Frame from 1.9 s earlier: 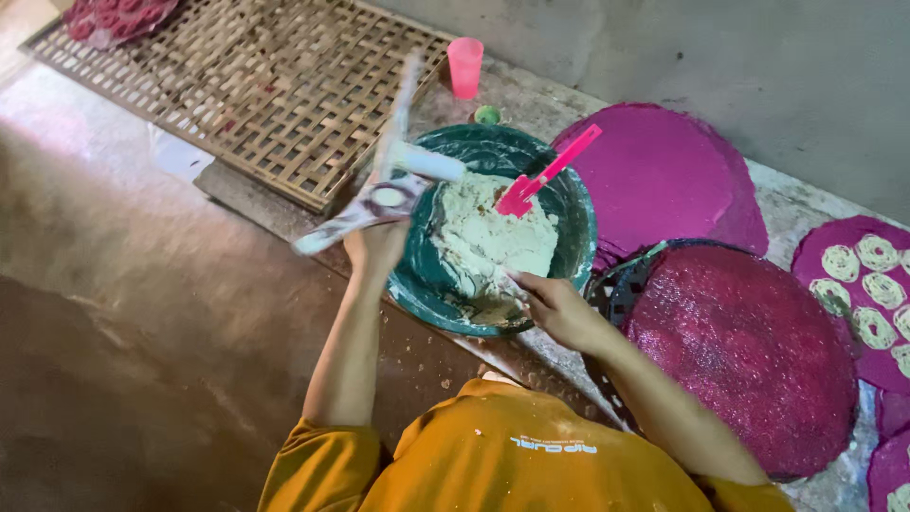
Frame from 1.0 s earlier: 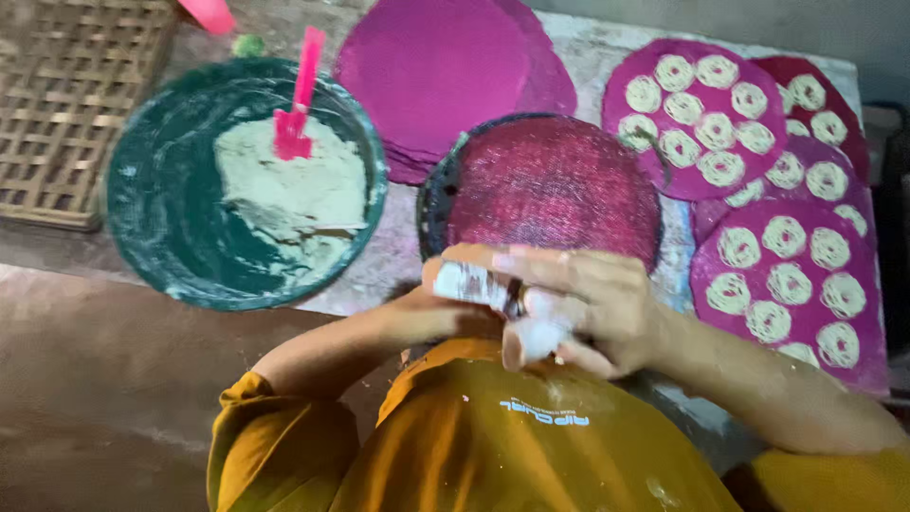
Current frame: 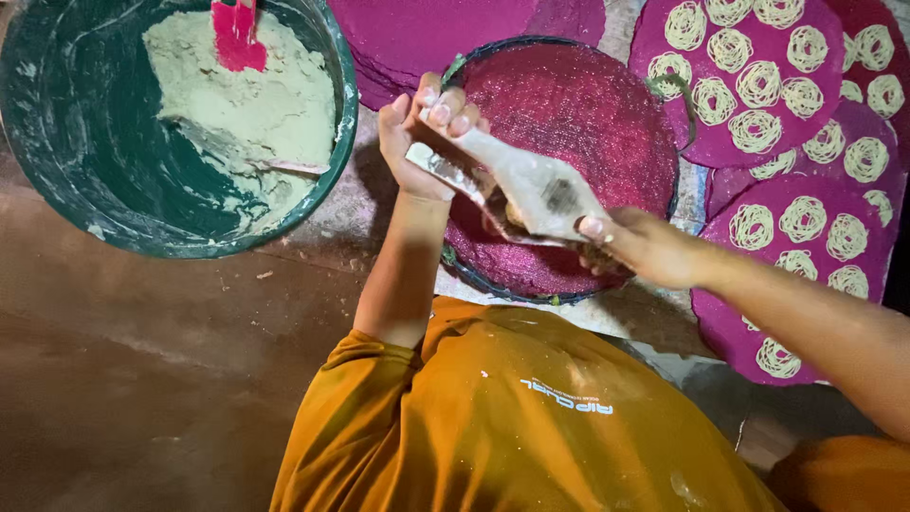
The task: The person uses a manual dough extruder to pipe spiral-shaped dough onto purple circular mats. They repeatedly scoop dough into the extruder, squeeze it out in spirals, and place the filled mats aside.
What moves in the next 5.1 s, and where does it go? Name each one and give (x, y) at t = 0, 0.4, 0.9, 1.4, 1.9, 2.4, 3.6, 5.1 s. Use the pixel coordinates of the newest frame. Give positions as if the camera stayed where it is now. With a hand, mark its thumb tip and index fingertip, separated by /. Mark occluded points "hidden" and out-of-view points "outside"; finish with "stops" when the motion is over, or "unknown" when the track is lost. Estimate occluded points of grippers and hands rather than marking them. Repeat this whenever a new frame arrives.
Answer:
manual dough extruder: (529, 188) (529, 174) (537, 163) (565, 138) (511, 125) (494, 115) (558, 177) (599, 192)
left hand: (399, 104)/(422, 113) (403, 79)/(427, 93) (444, 73)/(486, 87) (473, 207)/(465, 155) (389, 30)/(423, 45) (383, 27)/(417, 42) (441, 54)/(504, 67) (550, 149)/(579, 176)
right hand: (591, 221)/(586, 258) (589, 205)/(592, 235) (602, 191)/(593, 219) (625, 178)/(603, 204) (578, 149)/(582, 196) (558, 138)/(566, 183) (626, 202)/(600, 251) (654, 236)/(646, 252)

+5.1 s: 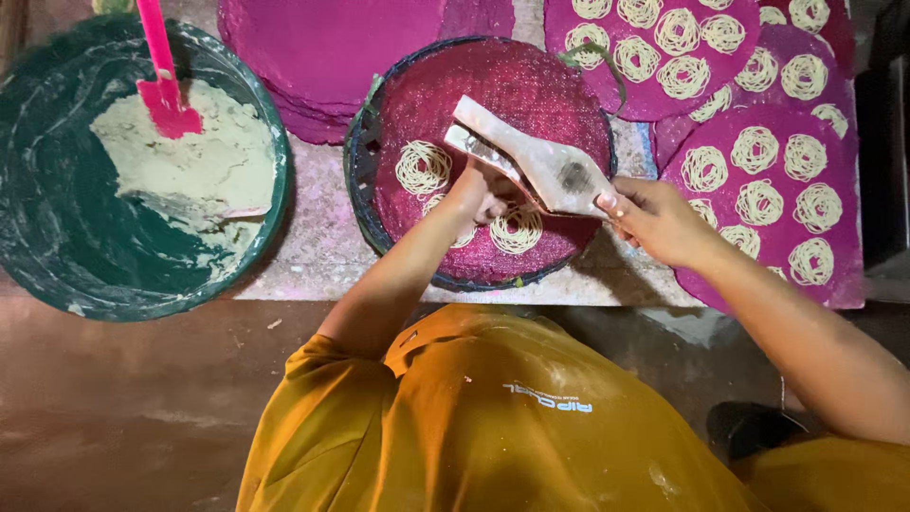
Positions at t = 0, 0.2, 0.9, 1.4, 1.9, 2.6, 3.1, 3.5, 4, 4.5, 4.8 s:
manual dough extruder: (540, 171) (552, 148) (358, 331) (105, 362) (63, 217) (86, 238) (83, 241) (102, 236) (82, 237) (84, 233) (89, 235)
dough-covered scooping stick: (239, 215) (239, 215) (239, 215) (239, 215) (239, 215) (280, 244) (239, 247) (222, 276) (265, 255) (252, 252) (260, 202)
left hand: (489, 141)/(526, 161) (479, 143)/(514, 157) (394, 313)/(403, 294) (7, 359)/(43, 311) (112, 263)/(147, 238) (119, 235)/(74, 214) (122, 233)/(63, 214) (136, 232)/(79, 213) (111, 234)/(57, 214) (124, 230)/(64, 210) (126, 227)/(68, 206)
right hand: (601, 200)/(601, 217) (604, 190)/(596, 198) (438, 287)/(428, 250) (215, 367)/(254, 350) (81, 99)/(3, 85) (334, 239)/(352, 241) (304, 244)/(332, 239) (285, 273)/(271, 268) (319, 251)/(326, 246) (302, 248)/(317, 239) (326, 190)/(304, 186)

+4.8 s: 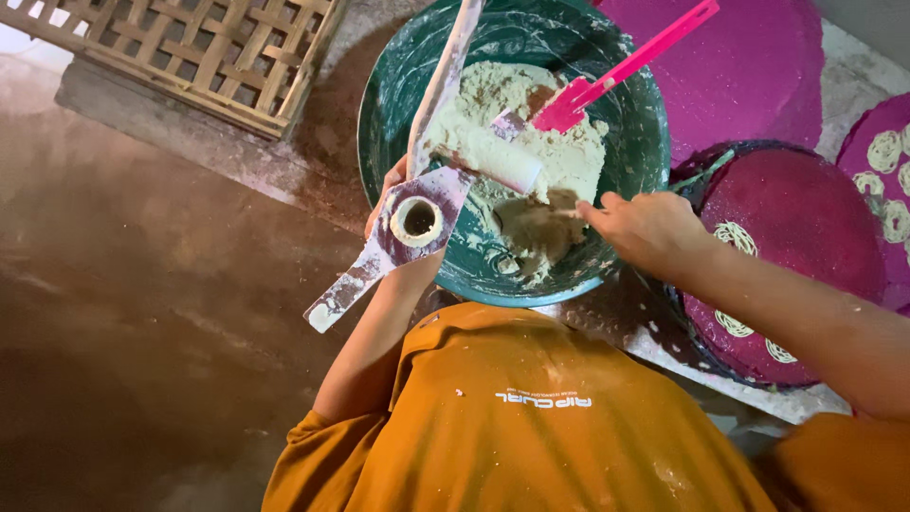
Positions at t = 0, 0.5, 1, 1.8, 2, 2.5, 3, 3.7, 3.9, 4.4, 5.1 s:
manual dough extruder: (424, 185) (424, 177) (516, 190) (457, 124) (485, 121) (523, 169) (480, 164) (431, 155) (425, 124) (400, 86) (657, 289)
dough-covered scooping stick: (569, 215) (555, 256) (582, 198) (540, 197) (556, 163) (542, 180) (539, 190) (496, 147) (484, 201) (491, 192) (545, 187)
left hand: (459, 192)/(424, 152) (453, 184)/(419, 145) (514, 215)/(498, 145) (473, 162)/(435, 82) (492, 142)/(434, 75) (524, 204)/(508, 125) (501, 200)/(482, 143) (450, 162)/(420, 115) (436, 154)/(381, 80) (425, 120)/(366, 48) (606, 292)/(613, 263)
right hand: (624, 227)/(591, 210) (597, 261)/(580, 252) (642, 203)/(622, 192) (595, 225)/(562, 193) (581, 187)/(577, 157) (586, 208)/(583, 189) (619, 215)/(621, 208) (593, 192)/(571, 158) (538, 238)/(522, 213) (547, 231)/(531, 206) (832, 387)/(859, 325)

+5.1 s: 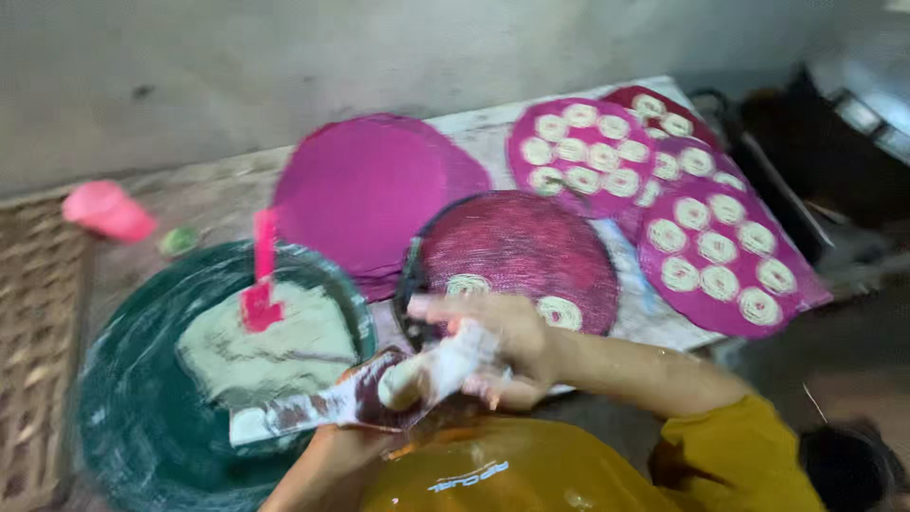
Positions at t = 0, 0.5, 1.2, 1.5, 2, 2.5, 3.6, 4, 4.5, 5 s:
manual dough extruder: (398, 384) (515, 330) (630, 296) (610, 298) (621, 282) (591, 275) (529, 291) (523, 287) (518, 269) (538, 252)
dark plastic basket: (506, 287) (506, 287) (489, 293) (502, 290) (518, 291) (534, 284) stops
dark magenta mesh mat: (518, 277) (518, 277) (493, 284) (506, 282) (519, 284) (535, 278) stops
left hand: (418, 393)/(412, 365) (513, 363)/(525, 341) (410, 236)/(414, 226) (409, 260)/(408, 243) (458, 374)/(427, 350) (445, 368)/(403, 349) (430, 265)/(442, 246) (420, 258)/(433, 249) (455, 269)/(467, 270) (470, 307)/(447, 265)
right hand: (479, 389)/(449, 339) (582, 362)/(585, 251) (607, 390)/(606, 325) (589, 395)/(587, 344) (623, 379)/(627, 359) (641, 348)/(610, 318) (586, 293)/(595, 340) (581, 296)/(594, 338) (576, 287)/(567, 308) (597, 277)/(579, 298)

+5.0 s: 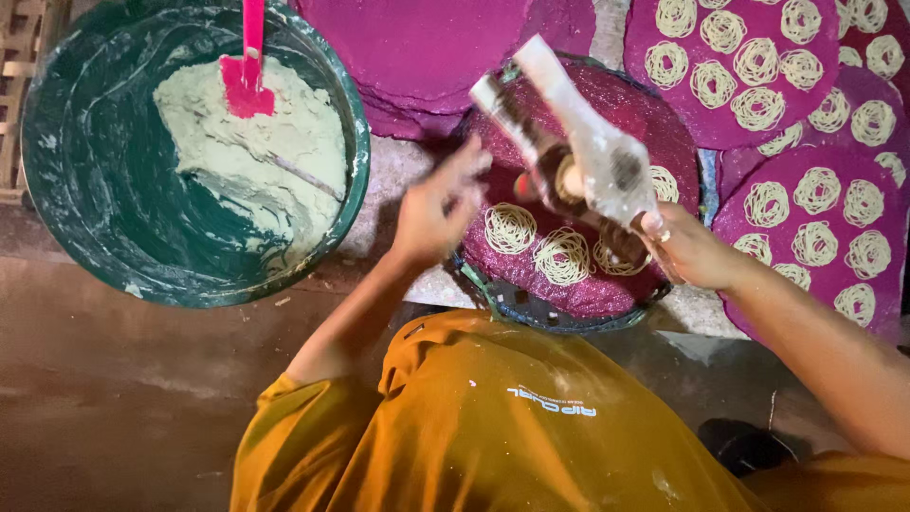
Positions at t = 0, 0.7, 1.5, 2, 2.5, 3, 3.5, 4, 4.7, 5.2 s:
manual dough extruder: (586, 156) (527, 134) (531, 110) (573, 94) (626, 163) (628, 149) (638, 145) (667, 135) (546, 128) (559, 126)
left hand: (475, 188)/(470, 128) (412, 45)/(434, 53) (448, 22)/(508, 47) (470, 150)/(465, 111) (529, 49)/(559, 80) (542, 36)/(568, 68) (555, 29)/(599, 48) (596, 135)/(590, 149) (451, 16)/(480, 54) (465, 24)/(488, 50)
right hand: (636, 215)/(604, 227) (588, 154)/(587, 203) (590, 137)/(580, 171) (619, 131)/(593, 158) (683, 192)/(667, 245) (680, 185)/(670, 229) (688, 183)/(677, 226) (699, 184)/(681, 209) (597, 159)/(594, 162) (605, 153)/(608, 176)

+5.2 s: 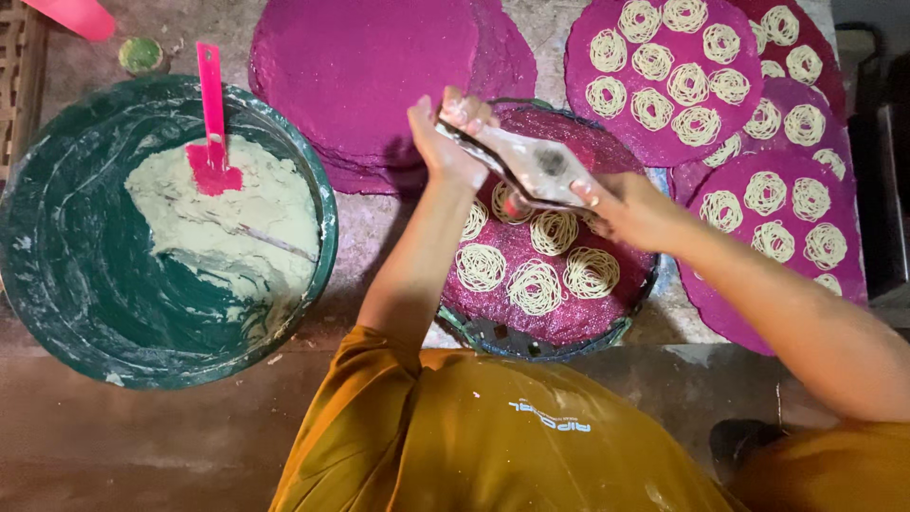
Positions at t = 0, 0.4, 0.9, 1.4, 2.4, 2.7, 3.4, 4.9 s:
manual dough extruder: (526, 165) (541, 142) (598, 118) (598, 135) (601, 144) (618, 142) (663, 148) (85, 288)
left hand: (422, 82)/(447, 104) (463, 82)/(529, 104) (531, 160)/(519, 116) (534, 22)/(542, 58) (585, 58)/(587, 73) (570, 108)/(575, 178) (632, 213)/(647, 150) (135, 322)/(119, 288)
right hand: (575, 186)/(582, 206) (596, 172)/(598, 190) (639, 152)/(625, 184) (640, 159)/(641, 172) (648, 168)/(641, 205) (661, 171)/(645, 203) (700, 236)/(689, 219) (223, 235)/(198, 190)

